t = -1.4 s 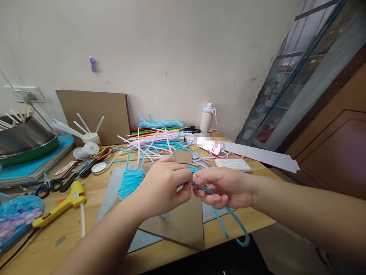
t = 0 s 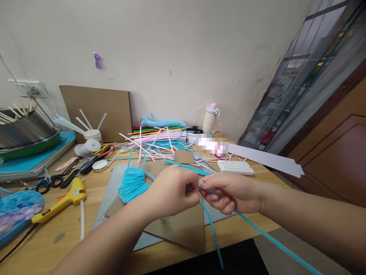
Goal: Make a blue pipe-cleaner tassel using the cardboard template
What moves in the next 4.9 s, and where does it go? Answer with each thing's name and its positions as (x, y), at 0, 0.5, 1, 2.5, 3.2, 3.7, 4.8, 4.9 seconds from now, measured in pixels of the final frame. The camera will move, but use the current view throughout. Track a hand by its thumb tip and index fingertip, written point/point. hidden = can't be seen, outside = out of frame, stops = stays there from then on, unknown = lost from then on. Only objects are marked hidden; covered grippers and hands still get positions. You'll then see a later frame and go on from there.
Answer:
long joined blue pipe-cleaner strand: (209, 192) (198, 185) (181, 155) (191, 168) (191, 178) (194, 180) (308, 151) (233, 143)
blue pipe cleaner: (213, 229) (213, 229) (206, 205) (220, 229) (220, 228) (220, 226) (329, 210) outside
left hand: (193, 192)/(193, 196) (189, 188)/(187, 191) (167, 162)/(166, 168) (177, 172)/(176, 177) (174, 181)/(175, 183) (181, 181)/(178, 184) (175, 174)/(173, 165) (184, 200)/(184, 186)
right hand: (201, 189)/(209, 194) (207, 186)/(201, 187) (198, 199)/(191, 194) (185, 182)/(185, 184) (183, 182)/(185, 184) (188, 178)/(187, 180) outside (295, 184)/(293, 172)

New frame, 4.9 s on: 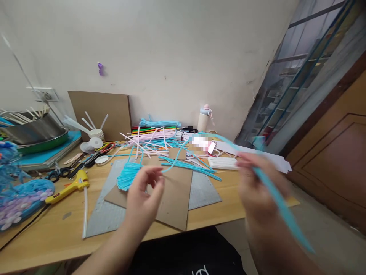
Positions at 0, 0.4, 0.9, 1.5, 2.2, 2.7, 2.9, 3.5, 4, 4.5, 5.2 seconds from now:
long joined blue pipe-cleaner strand: (197, 135) (184, 163) (171, 177) (170, 197) (167, 161) (167, 162) (166, 164) (161, 170) (162, 174) (149, 192) (146, 214)
blue pipe cleaner: (274, 195) (192, 162) (184, 175) (181, 167) (163, 127) (162, 135) (165, 145) (188, 163) (190, 167) (188, 167) (208, 187)
left hand: (161, 179)/(162, 169) (186, 218)/(206, 215) (173, 180)/(171, 179) (171, 178)/(170, 175) (155, 137)/(155, 135) (157, 143)/(159, 140) (158, 148)/(164, 143) (156, 145)/(162, 136) (156, 147)/(159, 145) (156, 152)/(162, 149) (175, 168)/(172, 170)
right hand: (238, 164)/(235, 154) (181, 173)/(172, 170) (186, 180)/(181, 179) (180, 177)/(175, 182) (161, 132)/(159, 138) (163, 138)/(163, 145) (162, 137)/(168, 145) (164, 140)/(166, 149) (164, 144)/(161, 150) (164, 147)/(168, 152) (177, 167)/(182, 171)

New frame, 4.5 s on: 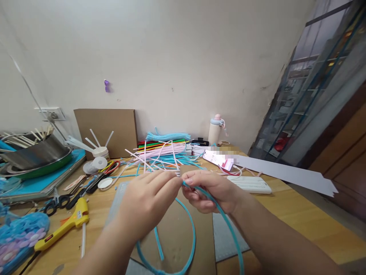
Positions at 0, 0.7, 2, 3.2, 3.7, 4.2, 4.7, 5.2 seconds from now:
long joined blue pipe-cleaner strand: (172, 272) outside (148, 264) (141, 270) (150, 274) (155, 274) outside outside
blue pipe cleaner: (226, 219) (266, 259) (244, 238) (248, 250) (298, 209) (257, 184) (255, 257) (200, 196)
left hand: (174, 188)/(182, 184) (201, 213)/(196, 213) (190, 208)/(196, 211) (191, 204)/(193, 211) (199, 213)/(193, 221) (200, 213)/(196, 221) (201, 216)/(195, 225) (191, 194)/(187, 202)
right hand: (185, 182)/(191, 189) (205, 211)/(213, 219) (201, 210)/(208, 216) (201, 204)/(204, 207) (209, 218)/(220, 229) (212, 221)/(221, 234) (209, 217)/(218, 221) (198, 192)/(201, 201)

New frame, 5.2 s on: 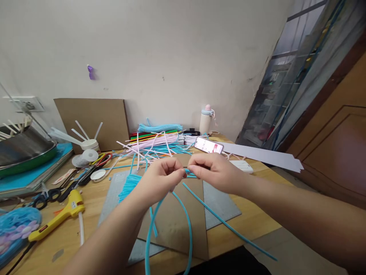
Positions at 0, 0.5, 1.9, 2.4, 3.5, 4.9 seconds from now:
long joined blue pipe-cleaner strand: (149, 241) (143, 246) (134, 241) (133, 246) (127, 256) (138, 246)
blue pipe cleaner: (192, 173) (182, 169) (126, 179) (123, 182) (93, 180) (67, 170)
blue pipe cleaner: hidden hidden (209, 171) (188, 165) (177, 156) (207, 195)
left hand: (184, 172)/(180, 179) (175, 170)/(171, 178) (169, 166)/(182, 164) (175, 164)/(176, 166) (169, 158)/(166, 156) (169, 164)/(177, 163)
right hand: (191, 169)/(193, 177) (182, 174)/(188, 172) (175, 175)/(183, 177) (186, 166)/(182, 162) (171, 160)/(174, 160) (174, 152)/(179, 161)

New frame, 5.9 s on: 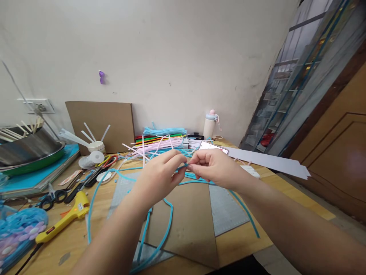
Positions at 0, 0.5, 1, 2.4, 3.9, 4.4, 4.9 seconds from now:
long joined blue pipe-cleaner strand: (153, 256) (156, 251) (161, 246) (175, 231) (173, 234) (172, 235) (171, 231)
blue pipe cleaner: (103, 176) (101, 173) (106, 175) (122, 167) (123, 179) (108, 174) (112, 181)
blue pipe cleaner: (239, 201) (230, 210) (238, 210) (206, 178) (218, 190) (235, 215) (233, 156)
left hand: (183, 167)/(188, 164) (185, 169)/(190, 167) (187, 173)/(191, 172) (198, 183)/(198, 189) (192, 182)/(195, 186) (195, 178)/(195, 184) (190, 181)/(192, 186)
right hand: (189, 168)/(193, 172) (192, 166)/(198, 171) (195, 169)/(201, 174) (210, 186)/(217, 190) (205, 180)/(209, 189) (205, 181)/(209, 186) (203, 183)/(208, 190)

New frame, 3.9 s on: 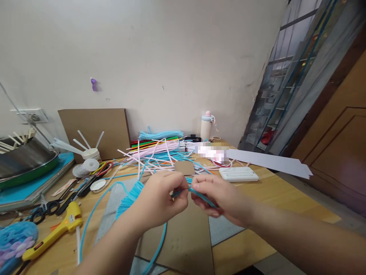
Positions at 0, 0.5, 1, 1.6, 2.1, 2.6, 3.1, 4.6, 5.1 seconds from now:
long joined blue pipe-cleaner strand: (157, 254) (155, 255) (156, 249) (160, 243) (161, 238) (160, 239) (159, 241) (151, 255) (149, 248)
blue pipe cleaner: (103, 194) (85, 190) (92, 196) (82, 186) (78, 186) (67, 187) (76, 189) (80, 198) (80, 198)
blue pipe cleaner: (207, 200) (224, 229) (223, 162) (231, 225) (184, 176) (218, 211) (217, 216) (178, 184) (171, 169)
left hand: (181, 192)/(183, 196) (183, 188)/(184, 194) (179, 190)/(180, 196) (180, 186)/(179, 192) (168, 176)/(166, 179) (175, 180)/(177, 182) (175, 185)/(179, 190) (179, 187)/(184, 194) (170, 171)/(173, 173)
right hand: (194, 190)/(198, 199) (193, 190)/(197, 196) (193, 192)/(198, 199) (190, 190)/(197, 198) (189, 175)/(187, 178) (181, 180)/(185, 185) (186, 186)/(191, 190) (169, 166)/(164, 174) (176, 181)/(174, 183)

